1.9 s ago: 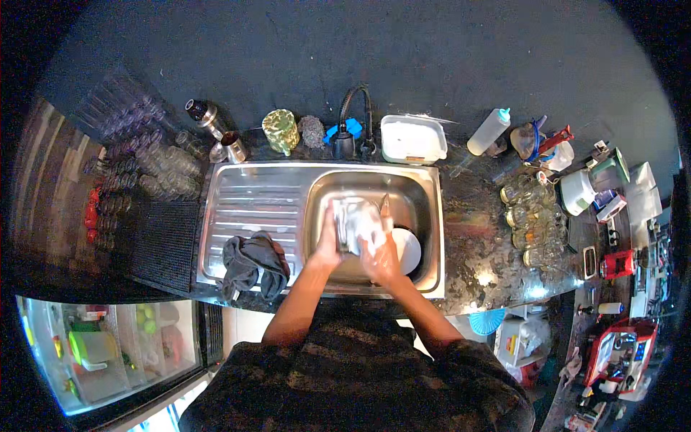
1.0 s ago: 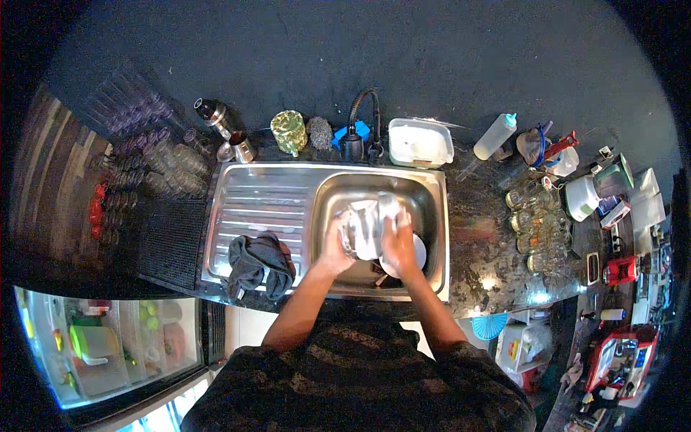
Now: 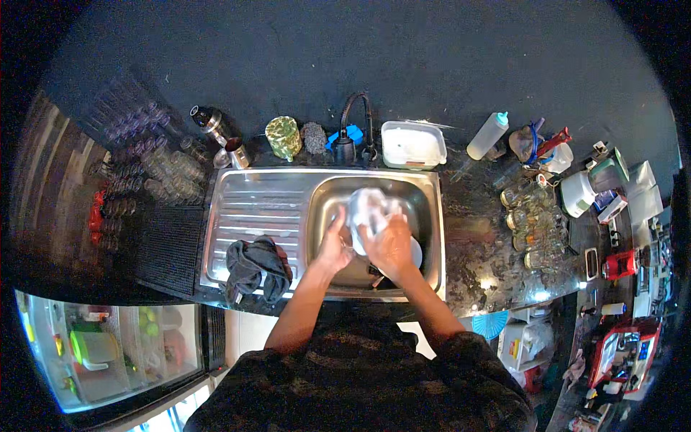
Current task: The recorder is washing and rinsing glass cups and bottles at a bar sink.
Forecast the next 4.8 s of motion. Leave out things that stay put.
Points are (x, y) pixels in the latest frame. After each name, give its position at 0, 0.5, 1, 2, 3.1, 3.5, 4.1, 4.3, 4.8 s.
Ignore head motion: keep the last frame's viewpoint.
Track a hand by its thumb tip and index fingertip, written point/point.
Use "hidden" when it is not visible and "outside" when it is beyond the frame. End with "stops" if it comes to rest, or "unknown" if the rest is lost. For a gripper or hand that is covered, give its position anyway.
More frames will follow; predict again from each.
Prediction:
clear glass mug: (364, 221) (355, 226) (351, 227) (355, 232) (362, 255) (359, 243) (357, 248) (351, 256) (357, 264)
soapy dish sponge: (378, 211) (363, 225) (361, 231) (382, 237) (396, 254) (378, 246) (378, 240) (366, 250) (383, 240)
left hand: (340, 209)/(361, 211) (333, 217)/(353, 216) (340, 222)/(354, 220) (346, 227)/(354, 220) (359, 236)/(368, 241) (351, 226)/(353, 228) (348, 232)/(357, 237) (343, 239)/(361, 255) (346, 235)/(380, 253)
right hand: (371, 230)/(375, 209) (361, 243)/(361, 215) (358, 247)/(361, 220) (376, 246)/(389, 220) (383, 262)/(379, 246) (372, 237)/(371, 241) (371, 239)/(375, 242) (365, 259)/(369, 251) (370, 240)/(368, 233)

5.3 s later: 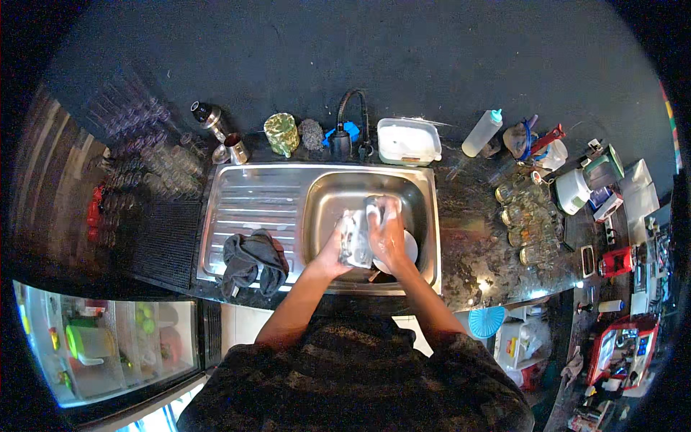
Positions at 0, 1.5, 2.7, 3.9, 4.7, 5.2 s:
clear glass mug: (357, 237) (352, 227) (361, 231) (361, 222) (366, 222) (368, 222)
soapy dish sponge: (380, 211) (358, 236) (392, 211) (385, 247) (381, 253) (385, 253)
left hand: (344, 216)/(366, 220) (338, 220)/(357, 218) (358, 229)/(367, 226) (380, 231)/(356, 207) stops
right hand: (366, 223)/(376, 207) (361, 239)/(360, 225) (375, 229)/(385, 217) (394, 218)/(378, 219) (387, 223)/(371, 220) (391, 226)/(373, 221)

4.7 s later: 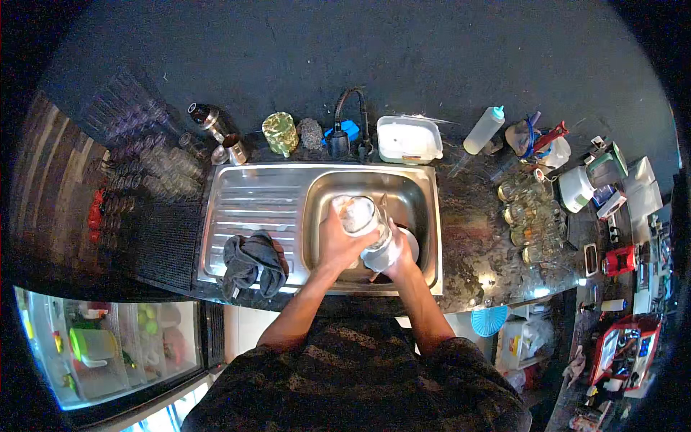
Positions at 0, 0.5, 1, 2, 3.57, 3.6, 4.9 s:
clear glass mug: (365, 224) (367, 223) (339, 230) (340, 240) (316, 249) (315, 249) (382, 230)
soapy dish sponge: (381, 254) (385, 254) (396, 221) (439, 140) stops
left hand: (375, 227)/(352, 203) (378, 231)/(356, 207) (342, 219)/(324, 214) (342, 230)/(332, 225) (319, 238)/(304, 232) (317, 238)/(302, 232) (347, 168)/(352, 169)
right hand: (388, 223)/(371, 220) (392, 226)/(373, 221) (401, 221)/(406, 213) (396, 164)/(409, 144) (335, 191)/(328, 192) (336, 186)/(327, 188) (374, 245)/(393, 224)

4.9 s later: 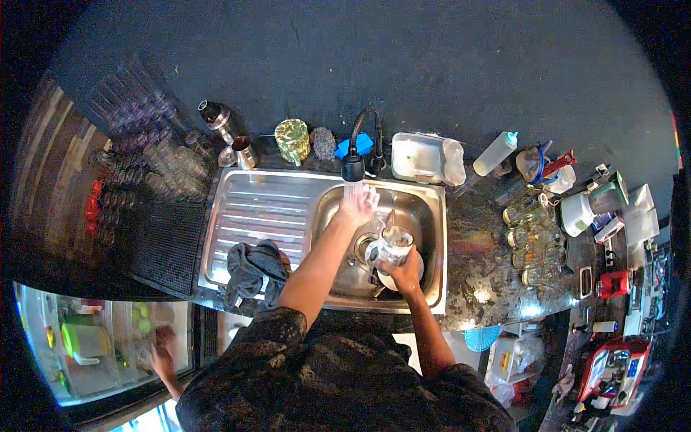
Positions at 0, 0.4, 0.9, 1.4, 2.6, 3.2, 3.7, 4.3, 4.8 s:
clear glass mug: (391, 247) (389, 251) (373, 242) (352, 233) (355, 234) (354, 233) (353, 237) (352, 228) (351, 237)
left hand: (359, 182)/(364, 184) (357, 211)/(364, 208) (352, 210)/(358, 217) (334, 207)/(341, 216) (334, 214)/(351, 218) (330, 221)/(336, 226) (343, 225)/(349, 228) (344, 209)/(358, 211) (335, 209)/(352, 215)
right hand: (382, 262)/(401, 243) (379, 267)/(397, 246) (366, 264)/(381, 230) (340, 247)/(357, 219) (362, 232)/(360, 241) (367, 228)/(372, 237) (356, 221)/(357, 233) (360, 213)/(354, 213) (344, 248)/(361, 219)

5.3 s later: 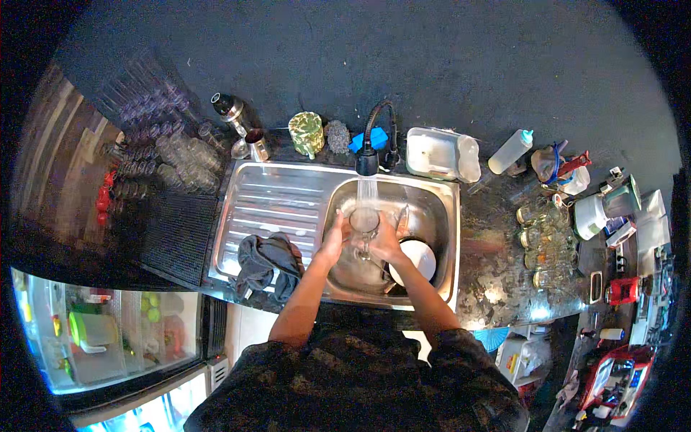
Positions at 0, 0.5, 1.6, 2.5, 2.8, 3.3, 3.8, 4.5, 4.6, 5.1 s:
clear glass mug: (364, 228) (363, 228) (367, 242) (366, 235) (359, 233) (365, 230) stops
left hand: (336, 211)/(353, 218) (339, 214)/(354, 220) (355, 230)/(366, 233) (361, 224)/(362, 215) (340, 209)/(350, 214) (337, 214)/(347, 218) (340, 216)/(349, 221) (347, 222)/(351, 228) (353, 219)/(363, 224) (361, 224)/(372, 234)
right hand: (357, 240)/(375, 213) (360, 240)/(379, 211) (366, 227)/(358, 228) (381, 217)/(375, 228) (371, 229)/(374, 237) (377, 225)/(382, 230) (376, 226)/(378, 232) (382, 223)/(374, 229) (388, 221)/(383, 232) (378, 216)/(383, 210)

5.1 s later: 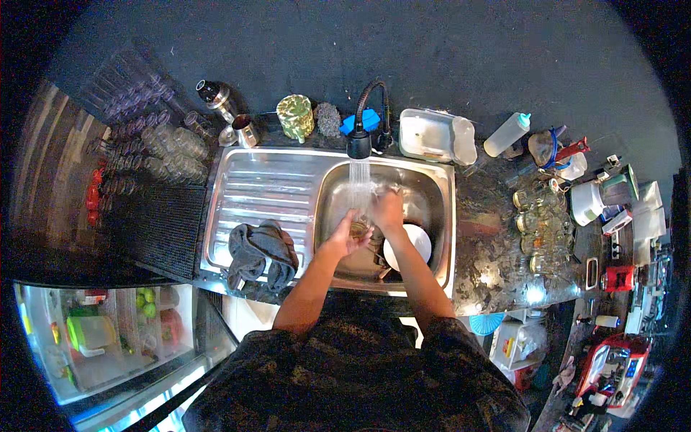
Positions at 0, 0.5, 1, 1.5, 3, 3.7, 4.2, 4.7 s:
clear glass mug: (362, 215) (360, 213) (367, 212) (361, 211) (356, 226) (364, 228) (361, 229) (356, 224)
left hand: (354, 209)/(365, 218) (358, 212)/(366, 216) (369, 236)/(345, 204) (365, 242)/(334, 209) (353, 216)/(362, 222) (364, 214)/(363, 211) (366, 225)/(366, 228) (361, 219)/(361, 217)
right hand: (371, 200)/(376, 194) (365, 189)/(369, 186) (385, 205)/(387, 204) (374, 204)/(378, 211) (342, 185)/(347, 184) (360, 192)/(348, 192) (373, 142)/(365, 145) (358, 167)/(346, 168)

